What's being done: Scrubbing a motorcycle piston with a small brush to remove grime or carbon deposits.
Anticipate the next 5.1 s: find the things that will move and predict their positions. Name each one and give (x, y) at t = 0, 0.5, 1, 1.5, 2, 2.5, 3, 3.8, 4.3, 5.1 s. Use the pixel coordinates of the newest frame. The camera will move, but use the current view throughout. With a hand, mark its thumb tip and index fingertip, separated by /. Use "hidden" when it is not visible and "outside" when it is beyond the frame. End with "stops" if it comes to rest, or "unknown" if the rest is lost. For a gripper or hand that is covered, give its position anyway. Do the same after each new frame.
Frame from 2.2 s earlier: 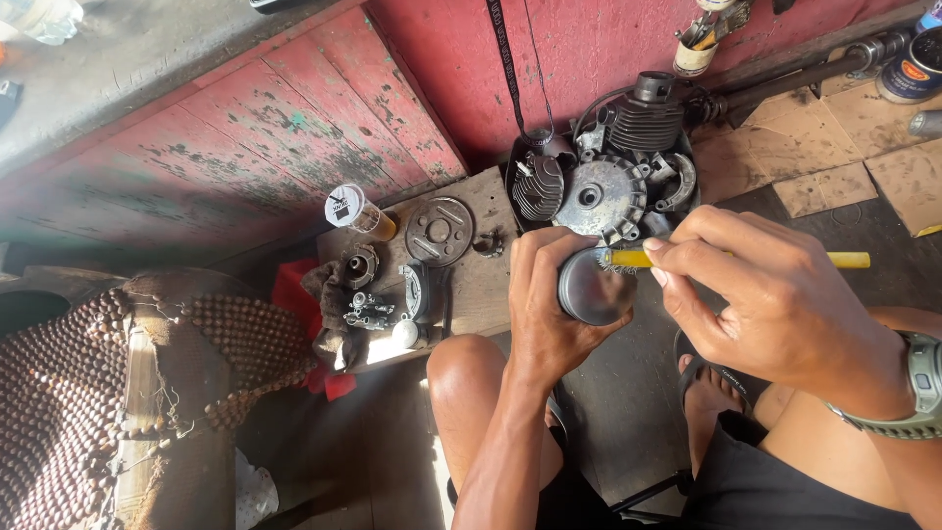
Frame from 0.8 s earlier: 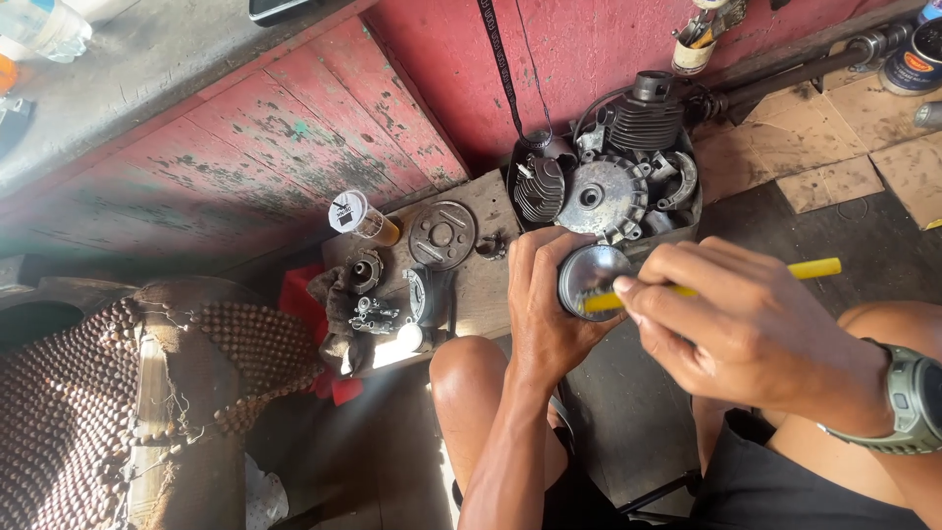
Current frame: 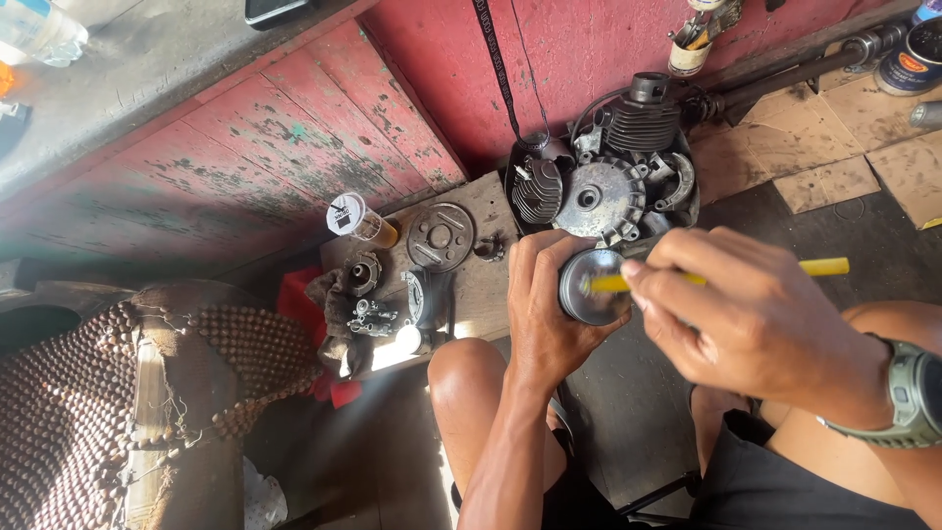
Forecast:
small yellow-handled brush: (704, 277) (704, 281) (706, 279) (710, 280) (709, 276) (716, 271) (717, 266) (695, 296) (694, 296) (716, 262)
right hand: (636, 285)/(654, 300) (634, 285)/(654, 303) (634, 283)/(650, 298) (643, 282)/(649, 290) (643, 277)/(649, 285) (651, 267)/(658, 278) (651, 260)/(661, 276) (629, 303)/(642, 312) (630, 305)/(634, 307) (657, 256)/(661, 268)

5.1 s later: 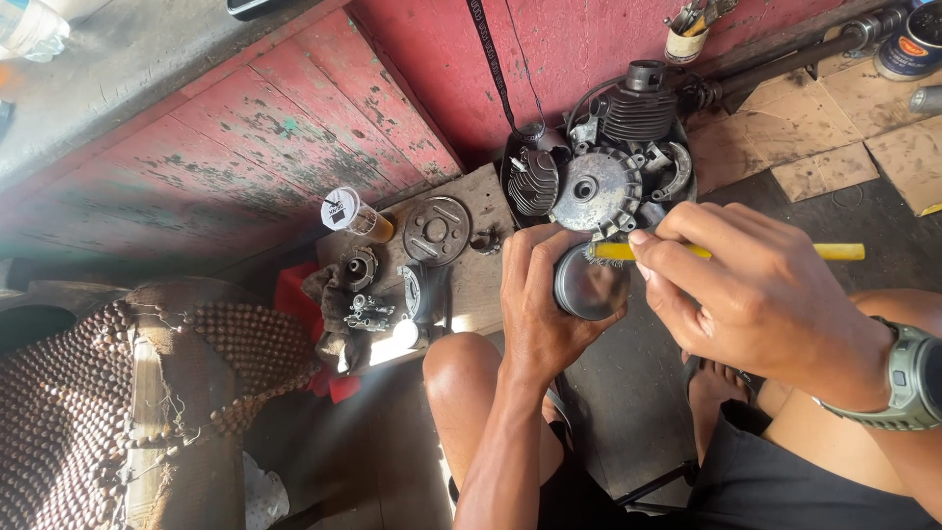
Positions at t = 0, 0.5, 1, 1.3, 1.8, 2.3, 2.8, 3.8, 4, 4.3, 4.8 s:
small yellow-handled brush: (709, 252) (706, 258) (707, 256) (683, 287) (696, 259) (694, 249) (705, 246) (704, 248) (705, 248) (697, 254) (694, 256)
right hand: (650, 246)/(654, 259) (639, 257)/(652, 272) (647, 252)/(650, 265) (629, 296)/(603, 282) (628, 274)/(627, 271) (643, 269)/(619, 267) (649, 270)/(630, 273) (645, 278)/(628, 272) (641, 278)/(629, 268) (642, 279)/(623, 281) (639, 287)/(621, 282)

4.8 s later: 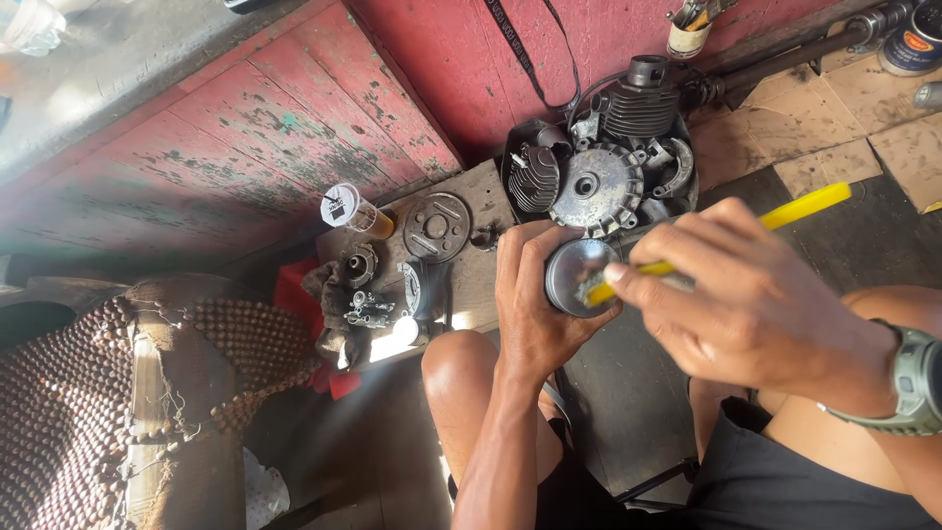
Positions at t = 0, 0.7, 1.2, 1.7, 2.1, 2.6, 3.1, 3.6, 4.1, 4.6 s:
small yellow-handled brush: (695, 253) (710, 241) (710, 242) (714, 243) (717, 235) (726, 229) (719, 237) (713, 240) (719, 235) (711, 235)
right hand: (639, 284)/(621, 279) (643, 270)/(633, 264) (644, 270)/(630, 262) (647, 274)/(639, 269) (654, 263)/(636, 258) (661, 261)/(646, 252) (649, 263)/(637, 256) (645, 266)/(636, 262) (656, 259)/(637, 250) (650, 262)/(634, 253)

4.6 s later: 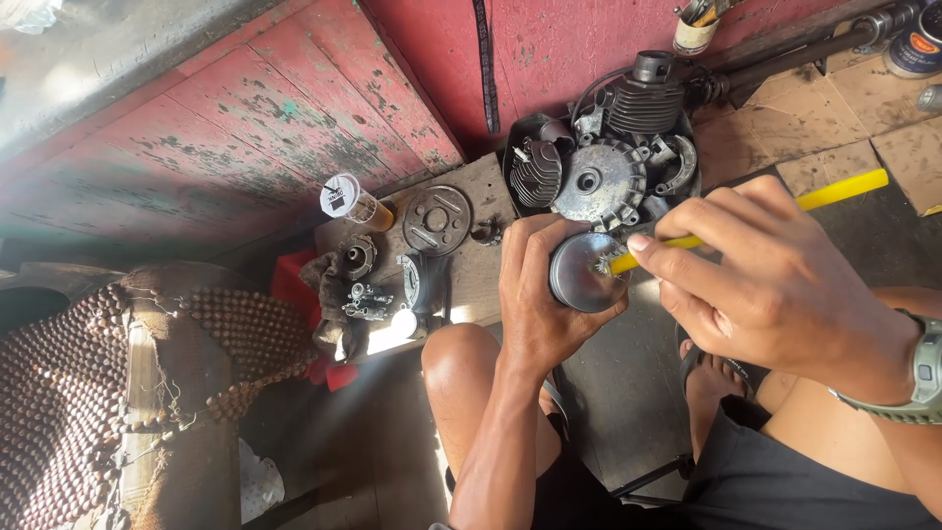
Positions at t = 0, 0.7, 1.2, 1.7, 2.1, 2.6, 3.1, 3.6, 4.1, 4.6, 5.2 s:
metal motorcycle piston: (587, 272) (590, 269) (589, 270) (589, 269) (588, 268) (587, 267) (584, 268) (583, 270) (581, 265) (567, 247) (578, 254)
small yellow-handled brush: (723, 231) (694, 271) (696, 271) (694, 268) (697, 269) (701, 264) (708, 256) (724, 238) (730, 225) (761, 205) (690, 250)
left hand: (625, 278)/(583, 225) (625, 271)/(586, 225) (628, 276)/(586, 226) (634, 285)/(585, 227) (623, 269)/(585, 226) (631, 275)/(584, 227) (633, 283)/(579, 223) (620, 284)/(576, 227) (621, 275)/(577, 226) (570, 246)/(581, 216) (537, 229)/(584, 215)
right hand: (659, 258)/(643, 248) (633, 302)/(618, 294) (631, 304)/(618, 300) (628, 307)/(620, 294) (631, 299)/(615, 292) (633, 299)/(620, 290) (637, 290)/(628, 280) (647, 273)/(646, 262) (661, 241)/(653, 242) (682, 220)/(678, 222) (620, 274)/(616, 268)

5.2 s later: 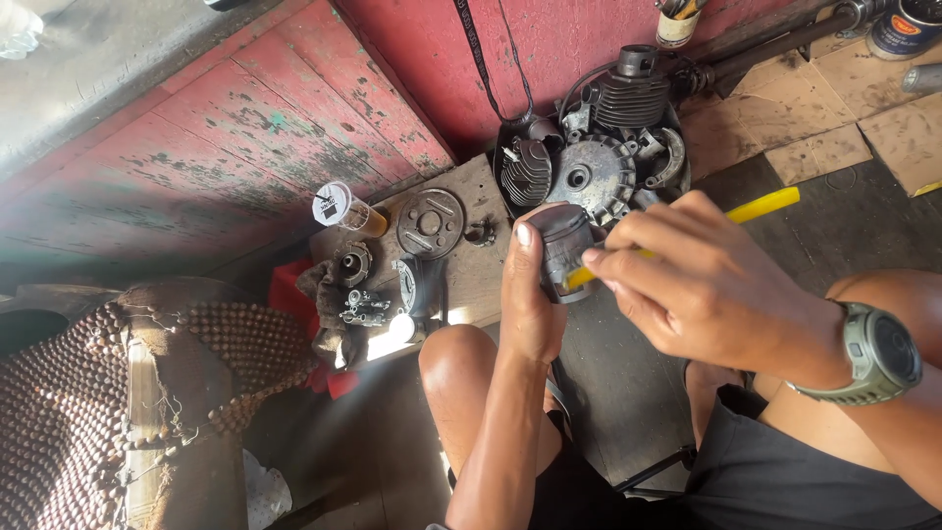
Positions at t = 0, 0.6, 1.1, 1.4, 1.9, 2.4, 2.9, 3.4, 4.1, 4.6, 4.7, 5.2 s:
small yellow-handled brush: (670, 243) (692, 226) (707, 216) (694, 230) (712, 216) (708, 225) (697, 231) (681, 246) (698, 230) (686, 236) (682, 247) (695, 228)
left hand: (521, 229)/(568, 213) (511, 234)/(578, 217) (501, 236)/(577, 219) (495, 238)/(575, 220) (500, 240)/(580, 220) (513, 244)/(575, 222) (514, 244)/(580, 226) (511, 240)/(581, 225) (503, 241)/(579, 225) (501, 239)/(584, 222) (505, 239)/(591, 226) (490, 236)/(584, 221)
right hand: (603, 270)/(599, 264) (629, 256)/(614, 247) (641, 250)/(628, 239) (630, 260)/(617, 257) (649, 236)/(632, 236) (644, 243)/(627, 243) (627, 257)/(622, 255) (623, 268)/(604, 260) (634, 254)/(617, 244) (623, 259)/(613, 253) (621, 268)/(601, 260) (635, 246)/(616, 243)

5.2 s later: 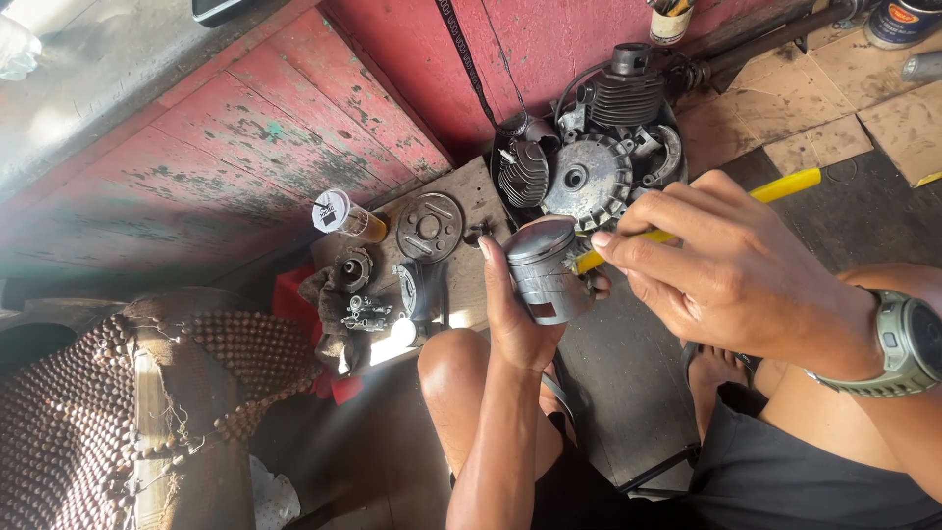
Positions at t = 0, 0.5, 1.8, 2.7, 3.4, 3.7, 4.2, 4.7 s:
metal motorcycle piston: (549, 271) (550, 270) (543, 261) (535, 264) (532, 262) (535, 264) (531, 259) (526, 228)
small yellow-handled brush: (680, 230) (675, 233) (657, 267) (674, 246) (661, 259) (651, 274) (663, 247) (623, 197)
left hand: (480, 242)/(574, 223) (483, 241)/(571, 223) (480, 241)/(563, 225) (471, 243)/(556, 220) (466, 243)/(549, 221) (467, 242)/(550, 221) (462, 246)/(545, 214) (457, 215)/(535, 186)
right hand: (622, 249)/(602, 247) (613, 255)/(603, 253) (598, 302)/(579, 293) (613, 276)/(596, 269) (605, 303)/(582, 287) (590, 313)/(572, 305) (608, 287)/(585, 279) (562, 245)/(550, 246)

